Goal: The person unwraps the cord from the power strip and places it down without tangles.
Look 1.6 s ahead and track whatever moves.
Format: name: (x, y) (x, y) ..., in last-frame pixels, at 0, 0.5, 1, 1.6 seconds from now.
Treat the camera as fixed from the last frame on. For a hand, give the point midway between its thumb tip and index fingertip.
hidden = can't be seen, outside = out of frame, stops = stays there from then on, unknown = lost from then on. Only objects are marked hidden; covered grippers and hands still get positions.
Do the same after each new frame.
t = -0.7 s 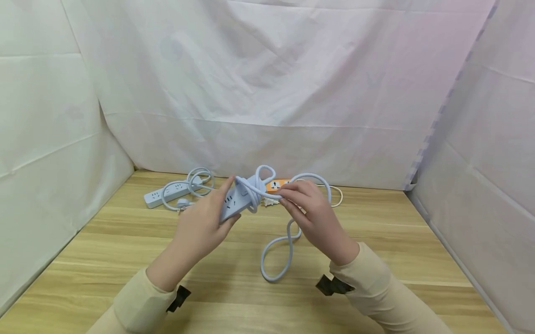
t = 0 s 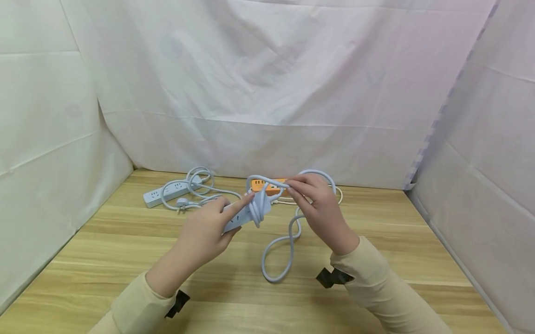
white power strip with switch and long cord: (238, 214) (235, 216) (234, 211) (238, 198)
left hand: (246, 213) (244, 214) (241, 209) (245, 195)
right hand: (287, 189) (297, 186) (303, 189) (305, 189)

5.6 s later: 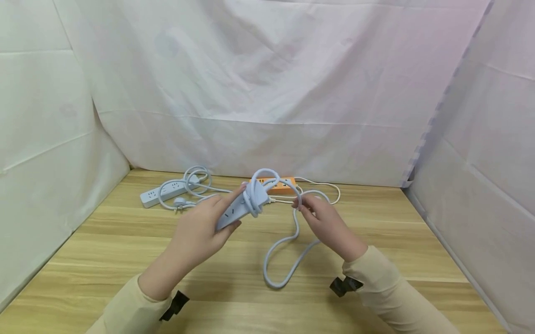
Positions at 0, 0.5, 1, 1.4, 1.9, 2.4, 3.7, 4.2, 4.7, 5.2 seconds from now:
white power strip with switch and long cord: (234, 211) (233, 201) (240, 200) (247, 204) (243, 206) (241, 212) (234, 214) (235, 204) (236, 193) (242, 190)
left hand: (242, 206) (240, 196) (249, 195) (252, 202) (247, 204) (245, 210) (246, 217) (246, 205) (245, 195) (252, 192)
right hand: (297, 206) (292, 202) (274, 206) (271, 213) (268, 225) (277, 217) (289, 205) (290, 210) (288, 208) (268, 208)

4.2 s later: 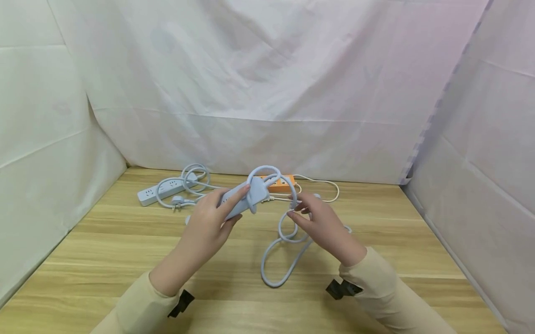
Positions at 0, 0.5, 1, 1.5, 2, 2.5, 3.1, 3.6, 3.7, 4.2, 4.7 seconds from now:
white power strip with switch and long cord: (233, 203) (234, 192) (240, 189) (249, 194) (245, 199) (233, 206) (221, 215) (214, 224) (212, 227) (207, 237) (206, 239)
left hand: (244, 204) (243, 194) (250, 191) (257, 193) (251, 195) (242, 201) (232, 211) (226, 223) (224, 226) (213, 236) (211, 239)
right hand: (289, 209) (287, 206) (266, 207) (262, 211) (272, 228) (293, 232) (314, 235) (324, 243) (325, 244) (320, 240) (314, 236)

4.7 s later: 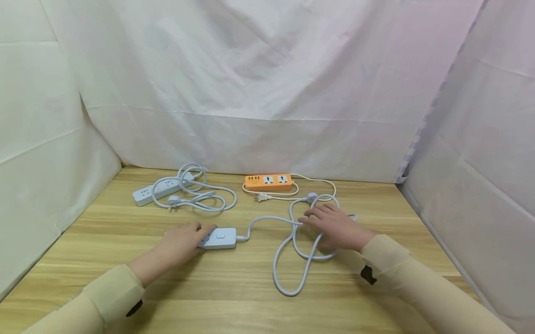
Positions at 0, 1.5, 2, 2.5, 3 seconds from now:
white power strip with switch and long cord: (202, 238) (225, 228) (252, 220) (279, 214) (291, 207)
left hand: (208, 239) (217, 232) (246, 225) (270, 219) (279, 214)
right hand: (311, 235) (316, 252) (334, 245) (347, 238) (349, 230)

